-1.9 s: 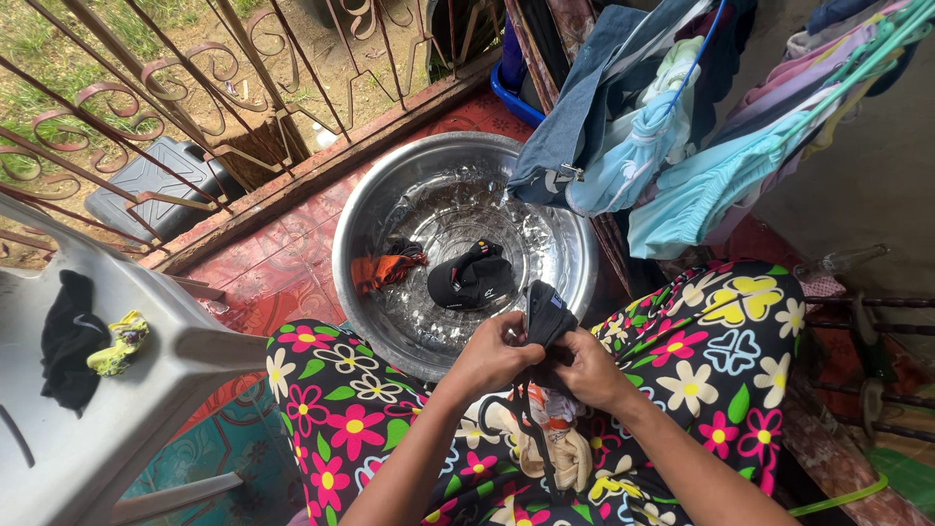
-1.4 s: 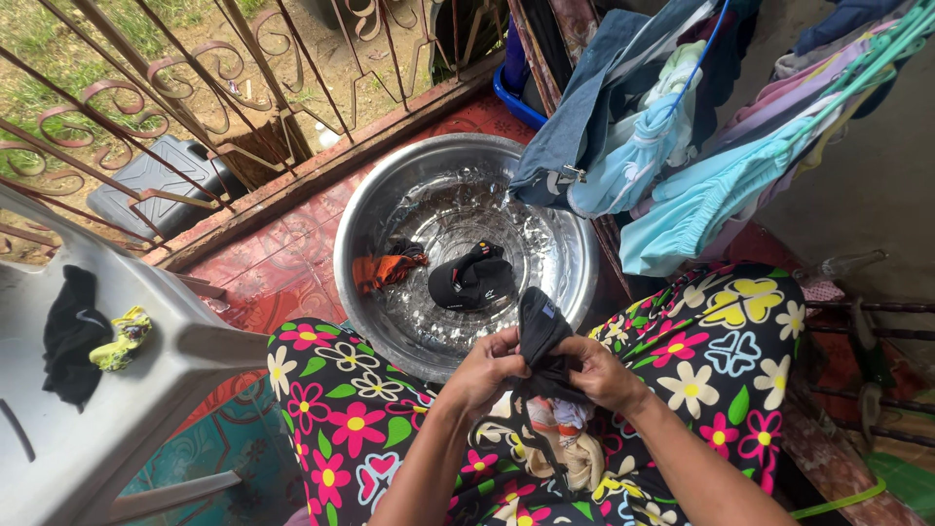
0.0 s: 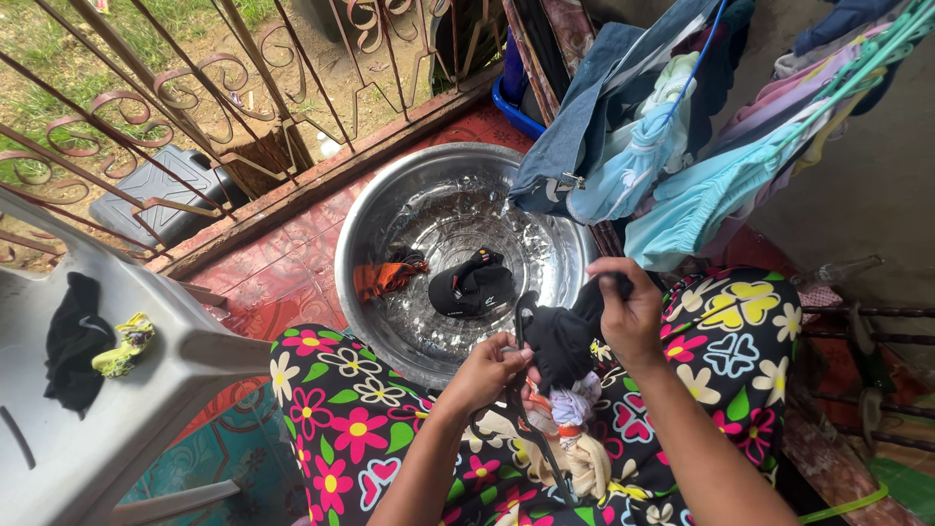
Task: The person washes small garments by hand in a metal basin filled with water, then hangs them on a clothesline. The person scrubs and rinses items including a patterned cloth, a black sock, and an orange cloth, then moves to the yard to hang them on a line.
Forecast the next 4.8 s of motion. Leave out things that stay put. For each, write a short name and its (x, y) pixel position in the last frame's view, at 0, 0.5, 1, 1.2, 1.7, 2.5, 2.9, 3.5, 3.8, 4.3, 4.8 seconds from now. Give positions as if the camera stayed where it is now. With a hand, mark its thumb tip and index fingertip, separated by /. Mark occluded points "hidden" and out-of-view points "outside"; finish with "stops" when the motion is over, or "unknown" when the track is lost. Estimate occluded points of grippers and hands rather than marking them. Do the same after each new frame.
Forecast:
black garment: (562, 339) (565, 329) (540, 319) (531, 322) (529, 342) (513, 321) (530, 323) (530, 331) (531, 329) (525, 342) (544, 336)
black hanger with small garments: (564, 427) (558, 425) (528, 425) (521, 422) (515, 432) (519, 417) (513, 421) (516, 426) (523, 425) (511, 426) (508, 422)
left hand: (528, 350)/(526, 351) (524, 339)/(530, 333) (498, 341)/(489, 342) (489, 335)/(490, 337) (492, 350)/(494, 355) (499, 348)/(506, 367) (505, 354)/(500, 330) (514, 353)/(505, 333) (512, 353)/(508, 322) (497, 354)/(502, 320) (491, 342)/(489, 304)
right hand: (604, 273)/(597, 271) (622, 298)/(619, 305) (585, 281)/(585, 269) (565, 291)/(562, 281) (577, 348)/(565, 333) (543, 383)/(526, 364) (584, 342)/(573, 322) (552, 348)/(530, 326) (551, 339)/(553, 323) (569, 352)/(560, 341) (626, 338)/(615, 323)

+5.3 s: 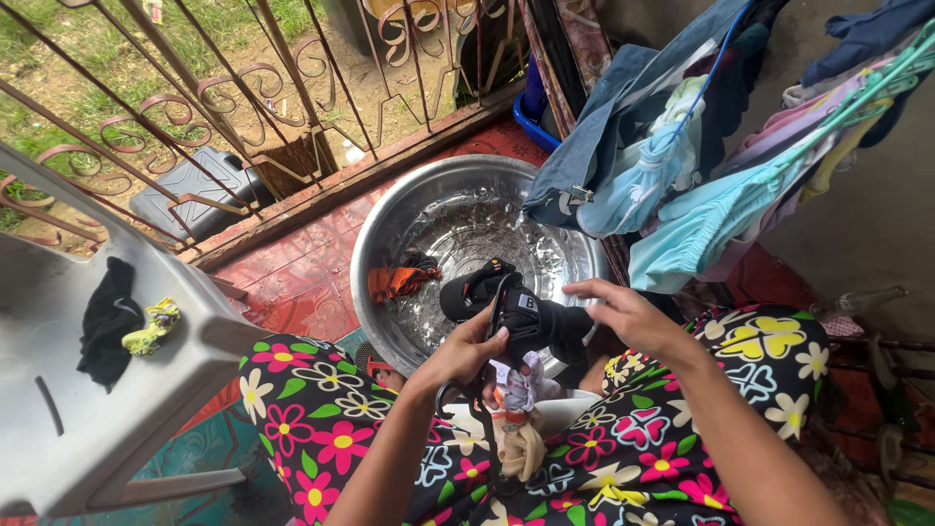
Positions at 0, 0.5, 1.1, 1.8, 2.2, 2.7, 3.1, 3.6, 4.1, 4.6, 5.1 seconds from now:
black garment: (546, 321) (532, 334) (496, 316) (477, 275) (480, 269) (493, 291) (497, 297) (468, 247) (471, 257) (430, 265) (399, 270)
black hanger with small garments: (510, 412) (512, 416) (460, 403) (425, 389) (465, 362) (435, 384) (457, 384) (453, 329) (458, 338) (445, 323) (393, 312)
left hand: (510, 329)/(518, 293) (526, 344)/(511, 343) (472, 315)/(469, 308) (451, 288)/(438, 238) (440, 267)/(438, 249) (466, 279)/(465, 249) (463, 269)/(458, 274) (430, 221)/(424, 260) (441, 232)/(443, 251) (405, 259)/(424, 264) (384, 258)/(388, 266)
right hand: (587, 322)/(565, 295) (522, 332)/(529, 325) (514, 318)/(509, 313) (486, 248)/(480, 248) (469, 244)/(471, 245) (508, 278)/(490, 270) (505, 278)/(499, 269) (474, 320)/(475, 298) (481, 299)/(478, 293) (465, 321)/(460, 296) (457, 313)/(454, 306)

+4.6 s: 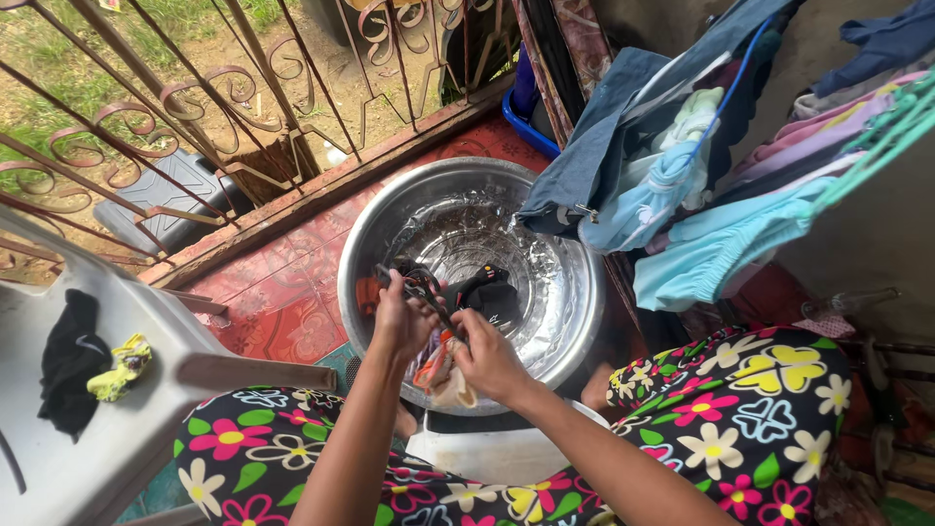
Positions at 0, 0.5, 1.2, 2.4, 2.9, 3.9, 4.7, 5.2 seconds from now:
black garment: (418, 283) (386, 289) (355, 245) (439, 248) (433, 236) (423, 218) hidden hidden
black hanger with small garments: (435, 348) (380, 334) (378, 276) (410, 299) (447, 325) (408, 240) (413, 304) (472, 350)
orange patterned cloth: (368, 292) (368, 292) (368, 292) (523, 204) (467, 250) (397, 289) (413, 246) (457, 266)
black cap: (488, 298) (488, 298) (488, 298) (488, 298) (488, 298) (488, 298) (519, 273) (533, 284)
left hand: (392, 278)/(412, 282) (369, 277)/(374, 284) (346, 286)/(338, 278) (424, 237)/(423, 220) (445, 258)/(446, 242) (400, 264)/(387, 255) (418, 243)/(431, 253) (480, 284)/(487, 270)
right hand: (456, 348)/(451, 321) (447, 330)/(443, 322) (425, 309)/(419, 305) (527, 190)/(519, 184) (483, 213)/(472, 211) (514, 304)/(514, 321) (559, 276)/(541, 253) (603, 234)/(562, 247)

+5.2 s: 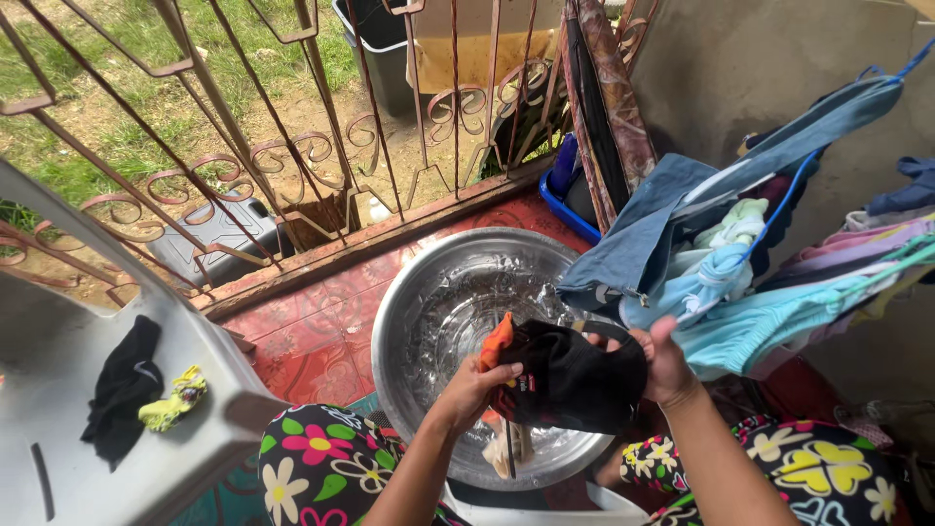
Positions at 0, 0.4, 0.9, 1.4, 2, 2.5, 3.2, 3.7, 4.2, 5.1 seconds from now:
black hanger with small garments: (503, 435) (457, 435) (488, 450) (467, 438) (462, 423) (411, 394) (425, 406) (434, 404) (448, 397) (431, 379)
orange patterned cloth: (498, 348) (474, 351) (489, 376) (490, 366) (462, 348) (422, 320) (413, 327) (420, 328) (432, 328) (422, 322)
black cap: (573, 377) (547, 386) (561, 414) (550, 406) (552, 399) (553, 363) (553, 299) (547, 260) (578, 309) (505, 235)
left hand: (518, 368)/(525, 354) (486, 353)/(499, 361) (508, 387)/(508, 383) (509, 374)/(511, 381) (462, 315)/(473, 327) (403, 281)/(428, 287) (383, 298)/(403, 299) (393, 300)/(418, 304) (408, 299)/(430, 307) (391, 298)/(414, 302)
right hand: (647, 337)/(604, 343) (610, 334)/(585, 333) (557, 385)/(559, 379) (562, 385)/(553, 376) (568, 369)/(582, 370) (555, 327)/(556, 316) (575, 263)/(561, 228) (602, 228)/(574, 221) (574, 279)/(571, 285) (536, 206)/(518, 214)

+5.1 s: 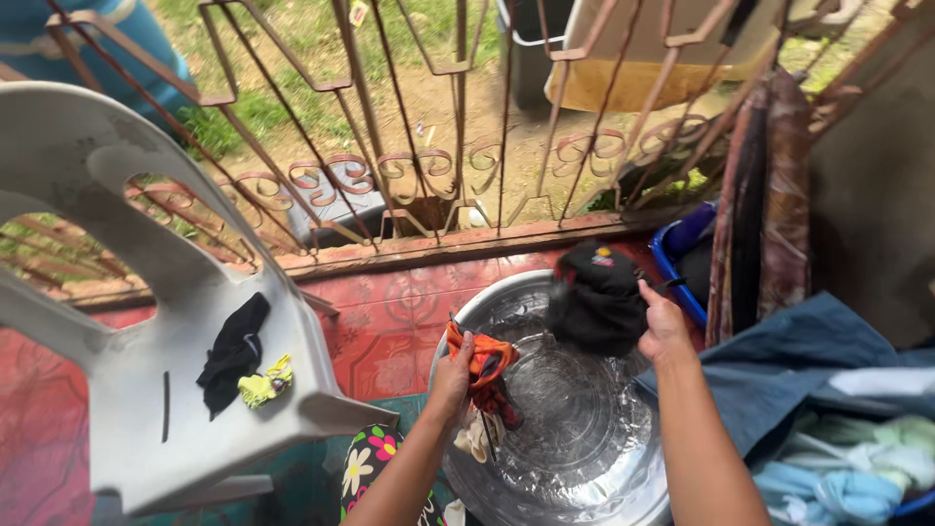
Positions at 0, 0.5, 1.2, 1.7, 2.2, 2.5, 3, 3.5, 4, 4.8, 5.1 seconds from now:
black garment: hidden hidden outside outside outside (47, 353) (479, 219) (717, 301) (635, 327) (894, 403) (583, 302)
black hanger with small garments: (479, 430) (434, 353) outside outside outside (46, 442) (458, 374) (664, 460) (553, 455) outside outside
orange patterned cloth: (486, 365) (403, 283) outside outside outside (21, 372) (467, 275) (677, 361) (590, 391) outside (435, 450)
black cap: (596, 300) (577, 245) (292, 219) (197, 324) (209, 314) stops
teal hanger with pastel underwear: (833, 504) (833, 504) (833, 504) (833, 504) (833, 504) (833, 504) (833, 504) (822, 493) outside (681, 454) (514, 390)
left hand: (465, 336)/(485, 344) (354, 253)/(410, 259) outside outside outside outside/(29, 356) (432, 224)/(466, 250) (657, 289)/(668, 327) (613, 331)/(590, 334) (755, 508)/(780, 519) (464, 395)/(475, 400)
right hand: (641, 283)/(618, 282) (602, 194)/(579, 190) (293, 118)/(270, 151) (161, 258)/(158, 274) (271, 284)/(303, 269) (485, 304)/(487, 296) outside outside/(933, 500) outside outside/(666, 509) (749, 408)/(733, 402)

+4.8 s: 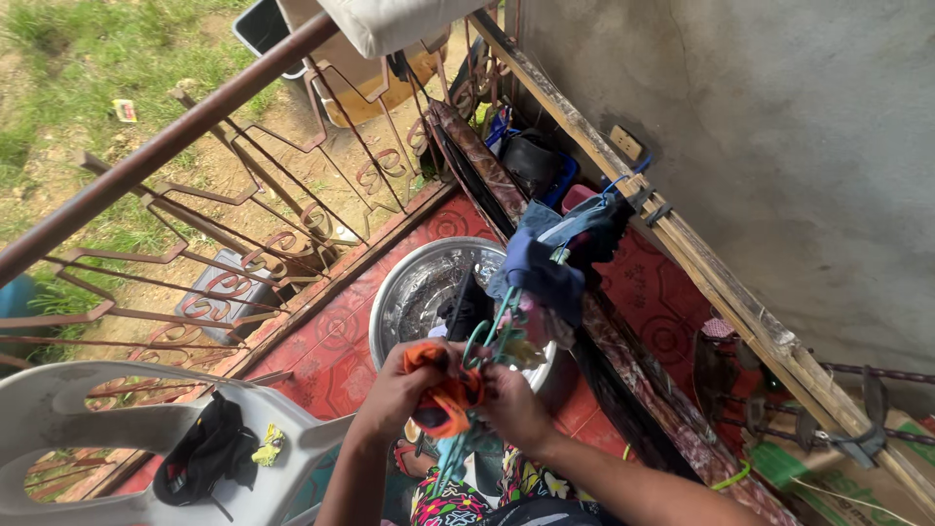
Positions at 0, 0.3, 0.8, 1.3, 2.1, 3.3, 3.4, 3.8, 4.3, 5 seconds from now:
black garment: (467, 310) (360, 342) hidden hidden hidden hidden hidden hidden hidden hidden
black hanger with small garments: (432, 409) (383, 447) (316, 500) outside outside outside outside hidden hidden outside
orange patterned cloth: (441, 386) (337, 432) (278, 472) outside outside outside outside outside outside outside
teal hanger with pastel underwear: (504, 333) (401, 366) (344, 410) (330, 471) outside outside outside outside outside outside
blue hanger with denim bag and clothes: (570, 234) (570, 234) (547, 267) (521, 329) outside outside outside outside outside outside
left hand: (442, 373)/(448, 372) (337, 407)/(340, 406) (259, 451)/(261, 449) outside outside outside outside outside outside unknown
right hand: (464, 385)/(458, 380) (498, 301)/(493, 302) (590, 209)/(598, 215) (515, 285)/(522, 288) outside outside outside outside outside unknown

